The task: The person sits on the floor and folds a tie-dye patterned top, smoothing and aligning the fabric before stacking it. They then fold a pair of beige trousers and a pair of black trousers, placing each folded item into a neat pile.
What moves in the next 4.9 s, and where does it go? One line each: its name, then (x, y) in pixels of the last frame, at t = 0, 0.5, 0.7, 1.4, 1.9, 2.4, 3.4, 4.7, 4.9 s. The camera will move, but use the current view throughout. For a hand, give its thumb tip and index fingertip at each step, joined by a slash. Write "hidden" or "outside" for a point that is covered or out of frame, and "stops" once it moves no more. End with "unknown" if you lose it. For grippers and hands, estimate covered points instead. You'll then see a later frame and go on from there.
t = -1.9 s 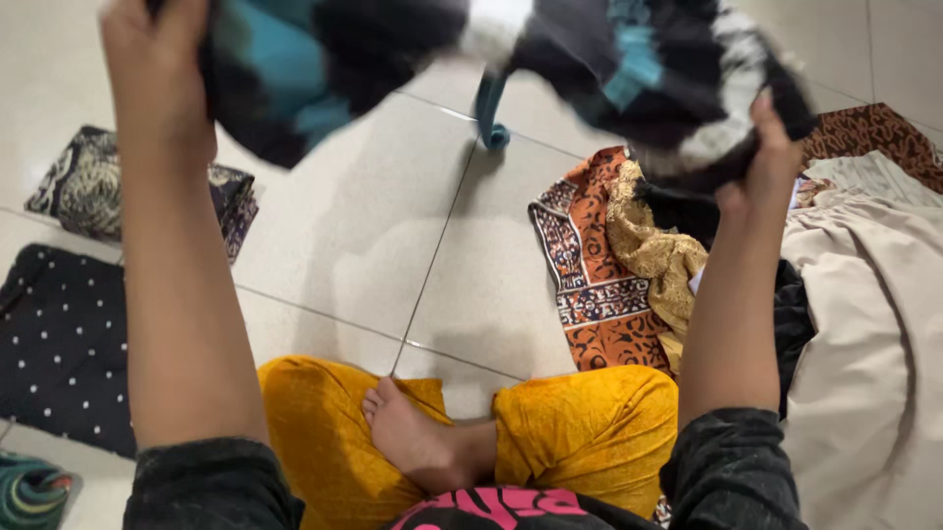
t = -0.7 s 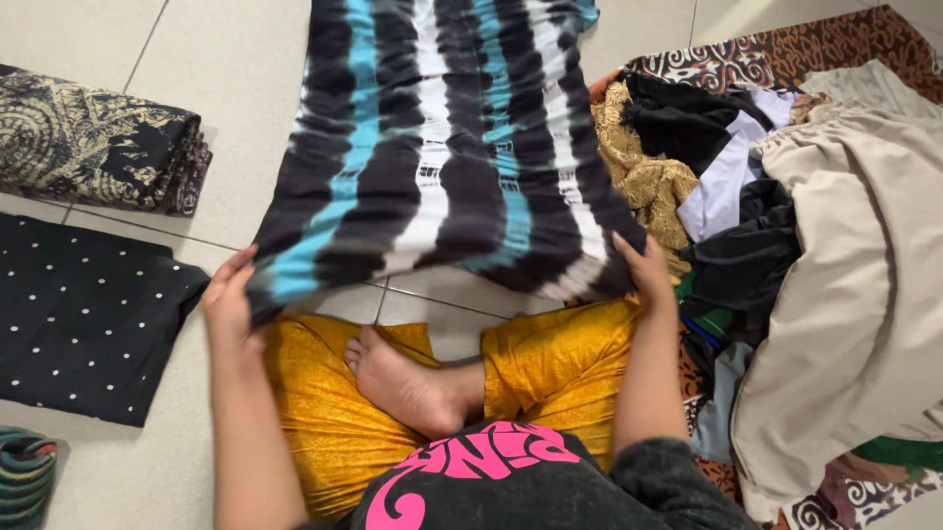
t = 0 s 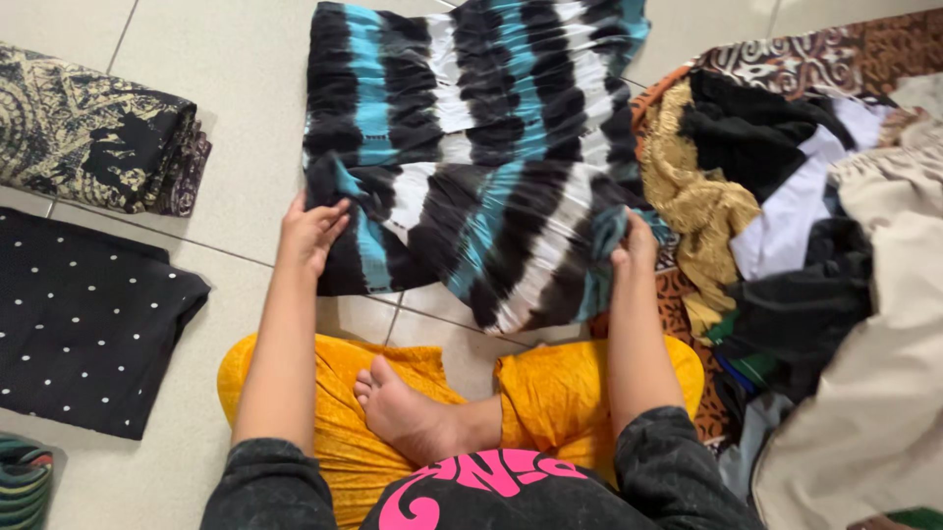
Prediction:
black, teal and white tie-dye top: (474, 155) (473, 154) (474, 138) (467, 129) (464, 124) (461, 134) (440, 123) (457, 126) (461, 124)
left hand: (331, 209)/(319, 181) (336, 216)/(281, 176) (347, 256)/(291, 231) (354, 252)/(320, 252) (307, 239)/(277, 229) (555, 246)/(560, 217) (489, 171)/(508, 169) (541, 183)/(535, 174) (536, 203)/(545, 181)
right hand: (630, 203)/(624, 206) (587, 237)/(599, 238) (488, 316)/(503, 294) (492, 243)/(490, 195) (592, 243)/(606, 225) (661, 230)/(655, 233) (593, 205)/(593, 202) (606, 197)/(604, 192) (579, 213)/(590, 198)

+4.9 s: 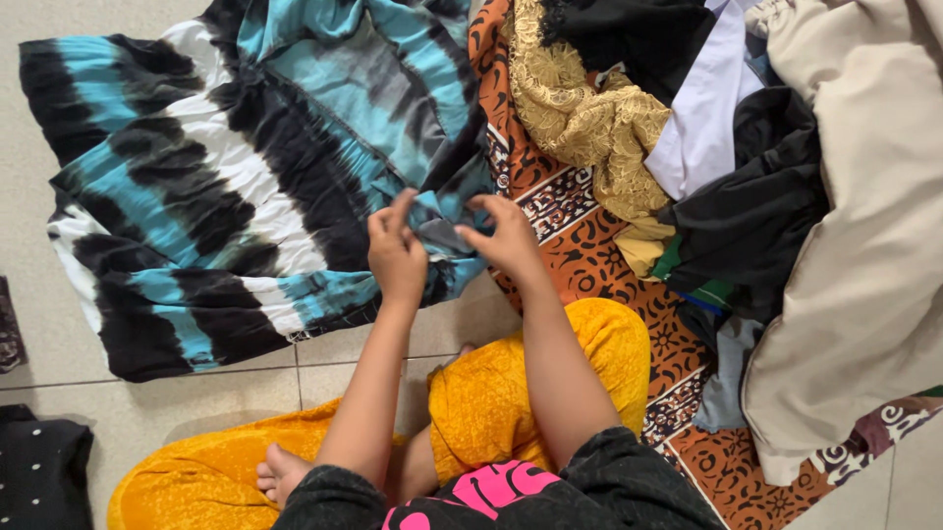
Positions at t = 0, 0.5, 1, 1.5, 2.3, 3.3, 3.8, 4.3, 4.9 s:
black, teal and white tie-dye top: (268, 174) (272, 174) (272, 182) (268, 183) (274, 186) (292, 189) (312, 207) (293, 224) (312, 202)
left hand: (406, 232)/(408, 202) (411, 205)/(391, 193) (414, 218)/(391, 208) (442, 232)/(425, 227) (421, 222)/(411, 226) (365, 273)/(345, 240) (272, 334)/(240, 294) (205, 314)/(204, 315) (236, 330)/(217, 313)
right hand: (460, 229)/(472, 203) (473, 217)/(471, 195) (458, 215)/(467, 206) (460, 207)/(456, 201) (490, 248)/(496, 236) (558, 195)/(564, 196) (440, 285)/(453, 223) (522, 81)/(533, 68) (443, 227)/(449, 218)

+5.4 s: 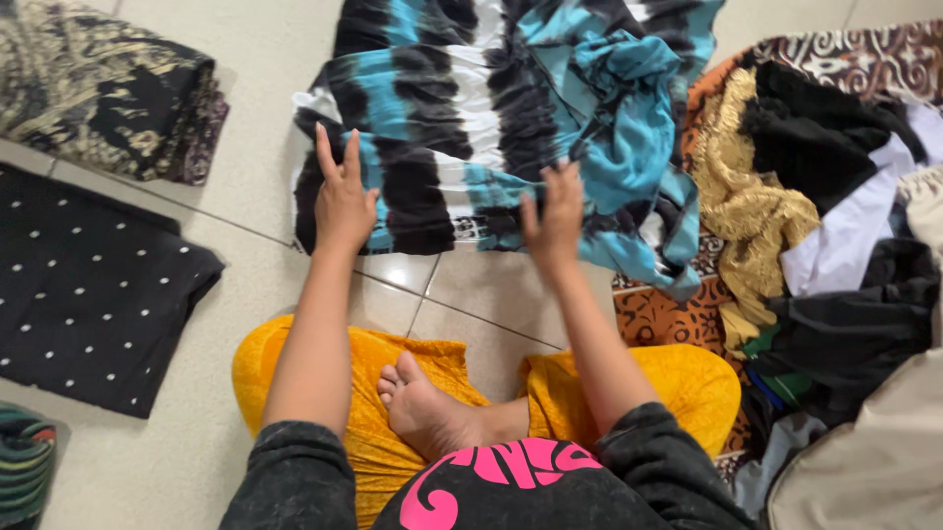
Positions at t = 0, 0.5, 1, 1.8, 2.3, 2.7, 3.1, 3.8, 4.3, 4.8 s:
black, teal and white tie-dye top: (508, 125) (513, 120) (494, 118) (470, 141) (446, 136) (452, 142) (477, 143) (469, 142) (486, 140) (481, 146)
left hand: (372, 192)/(352, 133) (351, 212)/(316, 199) (324, 203)/(288, 187) (522, 237)/(527, 228) (560, 182)/(555, 197) (556, 178)/(562, 186) (598, 220)/(606, 204) (539, 124)/(531, 106) (479, 189)/(482, 165) (537, 149)/(525, 137)
right hand: (524, 197)/(547, 168) (380, 195)/(382, 157) (549, 246)/(538, 201) (645, 268)/(666, 261) (695, 209)/(686, 210) (661, 216)/(652, 221) (678, 223)/(671, 227) (628, 222)/(635, 219) (598, 233)/(596, 220) (566, 240)/(584, 202)

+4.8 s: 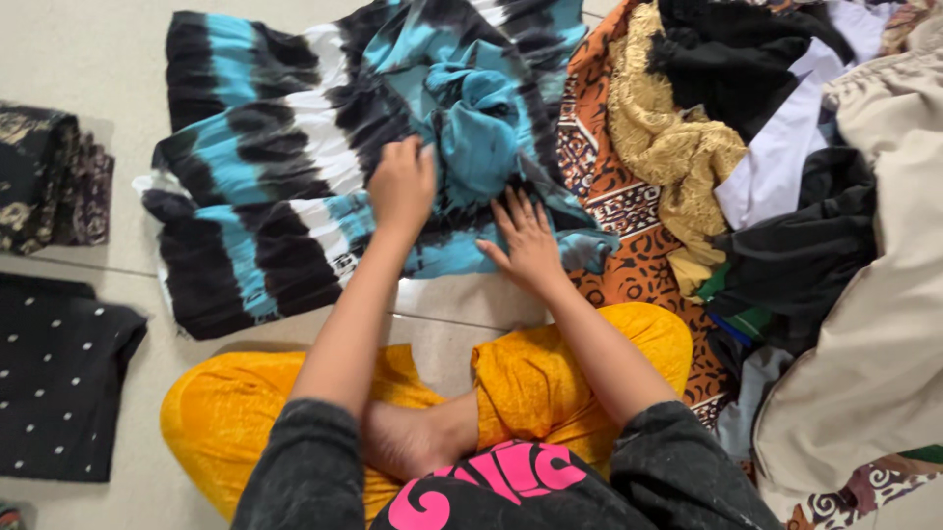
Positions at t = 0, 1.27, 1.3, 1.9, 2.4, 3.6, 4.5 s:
left hand: (429, 153)/(414, 142) (339, 250)/(310, 237) (364, 261)/(317, 239) (266, 251)/(235, 242) (216, 277)/(213, 268) (189, 269)/(172, 273) (312, 280)/(319, 236)
right hand: (482, 244)/(496, 200) (488, 239)/(502, 214) (489, 238)/(504, 212) (516, 228)/(521, 214) (520, 242)/(525, 236) (417, 191)/(422, 181) (482, 262)/(444, 222)

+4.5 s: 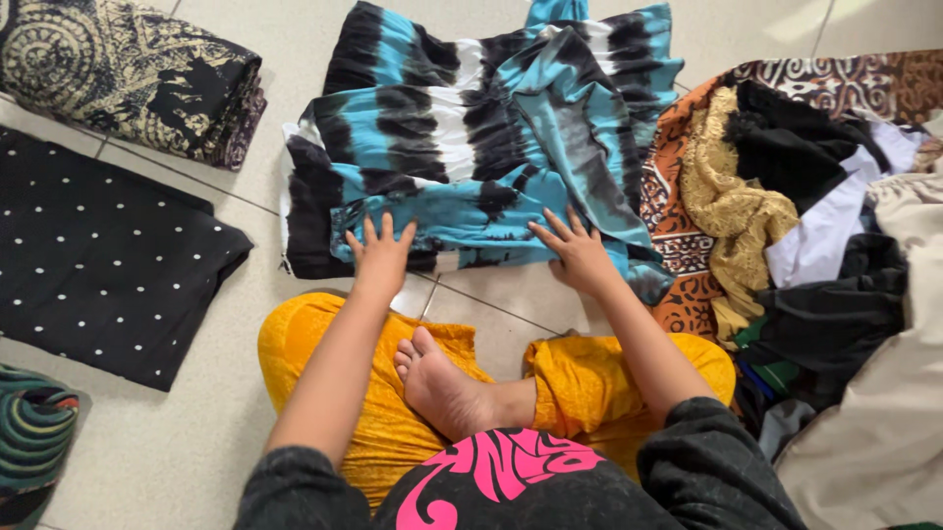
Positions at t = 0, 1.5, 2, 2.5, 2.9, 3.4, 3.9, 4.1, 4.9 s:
black, teal and white tie-dye top: (479, 147) (490, 170) (485, 150) (483, 162) (483, 164) (482, 164) (478, 207) (474, 217) (490, 229)
left hand: (399, 256)/(415, 219) (381, 179)/(384, 175) (357, 219)/(356, 223) (442, 238)/(423, 196) (397, 151)/(399, 129) (404, 106)/(377, 34) (362, 189)/(362, 184) (329, 229)/(327, 231) (299, 224)/(297, 211)
right hand: (552, 268)/(528, 226) (623, 151)/(635, 139) (649, 259)/(647, 258) (572, 232)/(586, 201) (578, 172)/(587, 149) (570, 95)/(582, 26) (600, 213)/(592, 188) (595, 247)/(588, 218) (439, 299)/(443, 292)

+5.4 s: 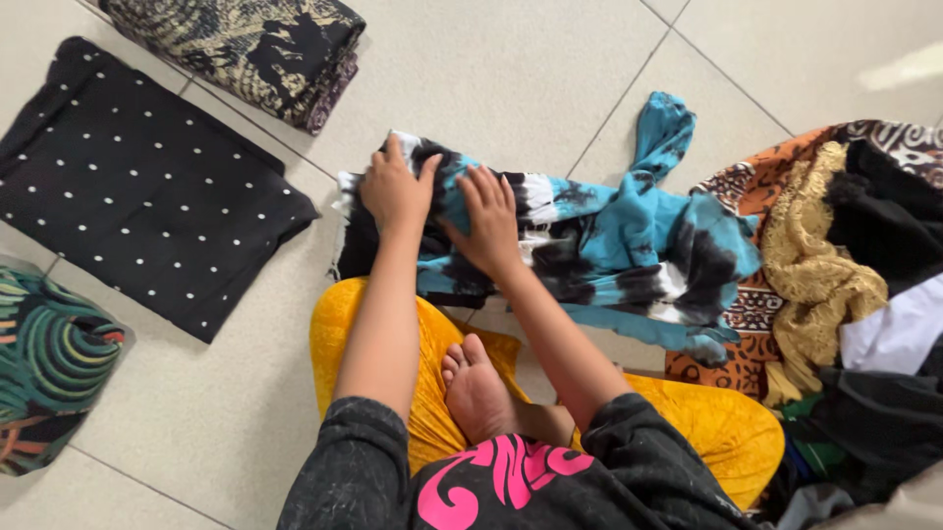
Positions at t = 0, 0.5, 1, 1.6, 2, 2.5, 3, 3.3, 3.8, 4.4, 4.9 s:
black, teal and white tie-dye top: (548, 243) (550, 228) (548, 236) (537, 229) (525, 222) (537, 216) (533, 222) (536, 227) (545, 224) (534, 225) (521, 231)
left hand: (429, 154)/(397, 145) (375, 124)/(376, 139) (378, 133)/(354, 133) (477, 236)/(476, 223) (498, 261)/(486, 234) (531, 277)/(515, 261) (541, 244)/(535, 223) (520, 228)/(524, 202) (518, 207)/(515, 202) (524, 215)/(526, 204) (589, 275)/(605, 219)
right hand: (446, 218)/(465, 174) (482, 192)/(505, 168) (505, 194)/(529, 167) (621, 263)/(644, 240) (643, 286)/(667, 303) (762, 302)/(790, 297) (611, 327)/(617, 306) (714, 149)/(731, 143) (786, 257)/(781, 225) (605, 327)/(611, 334) (623, 217)/(651, 192)

